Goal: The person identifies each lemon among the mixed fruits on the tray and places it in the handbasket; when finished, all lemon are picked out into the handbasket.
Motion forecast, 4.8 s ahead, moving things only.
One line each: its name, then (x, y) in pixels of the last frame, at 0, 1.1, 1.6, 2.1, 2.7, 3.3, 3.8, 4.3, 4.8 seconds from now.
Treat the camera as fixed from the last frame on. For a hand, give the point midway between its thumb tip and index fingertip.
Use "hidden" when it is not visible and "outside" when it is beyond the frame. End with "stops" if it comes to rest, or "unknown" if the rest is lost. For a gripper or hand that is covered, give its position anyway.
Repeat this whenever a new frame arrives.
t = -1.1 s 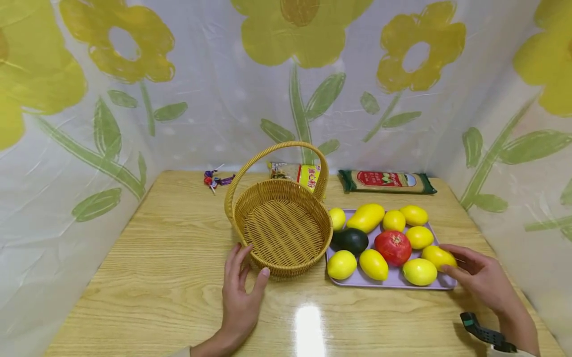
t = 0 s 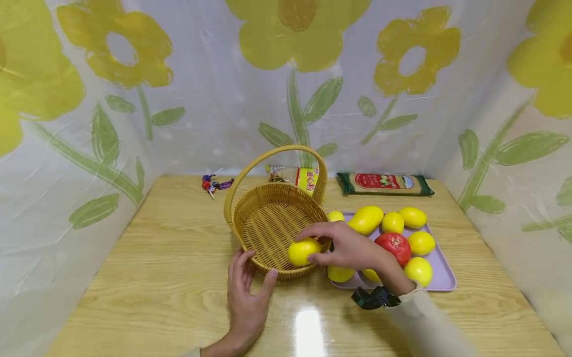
yellow lemon: (304, 252) (273, 206) stops
yellow lemon: (412, 217) (412, 217) (416, 211) (336, 224) (275, 230) stops
yellow lemon: (421, 243) (421, 243) (421, 243) (421, 243) (421, 243) (421, 243) (415, 239) (377, 228) (287, 256)
right hand: (294, 247) (409, 206) (407, 208) (334, 222) (310, 235) (412, 233) (410, 238) (377, 228) (284, 253)

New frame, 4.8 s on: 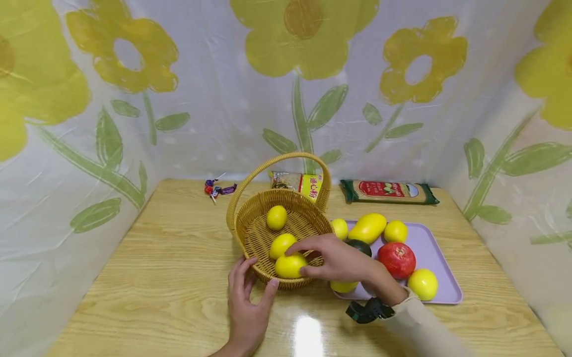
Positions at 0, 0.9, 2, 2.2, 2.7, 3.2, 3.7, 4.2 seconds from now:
yellow lemon: (290, 266) (269, 255) stops
yellow lemon: (395, 232) (395, 232) (343, 243) (314, 256) (301, 255) stops
right hand: (286, 261) (382, 219) (333, 238) (303, 253) (310, 262) (419, 267) (420, 273) (418, 278)

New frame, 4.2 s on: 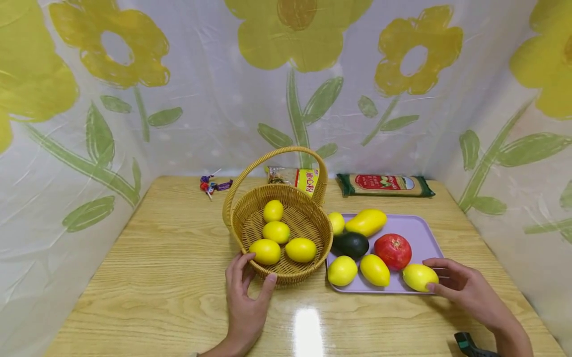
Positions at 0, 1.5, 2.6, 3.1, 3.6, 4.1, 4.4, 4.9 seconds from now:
yellow lemon: (420, 278) (280, 262) (258, 249) stops
yellow lemon: (374, 270) (374, 270) (374, 269) (377, 261) (308, 255) (287, 264) stops
right hand: (415, 271) (282, 262) (368, 269) (372, 257) (300, 250) (282, 257) (322, 250) (340, 273)

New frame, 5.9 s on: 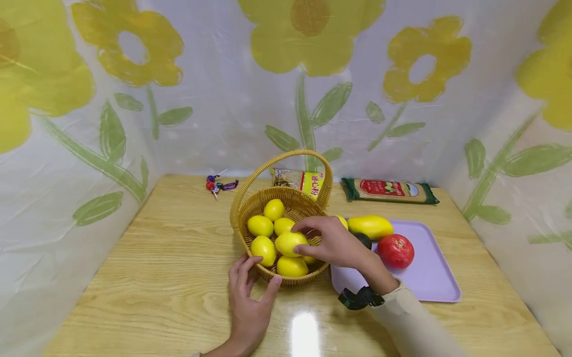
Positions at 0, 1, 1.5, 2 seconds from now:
yellow lemon: (341, 222) (340, 223) (338, 211) (307, 230)
right hand: (288, 240) (325, 224) (327, 208) (324, 206)

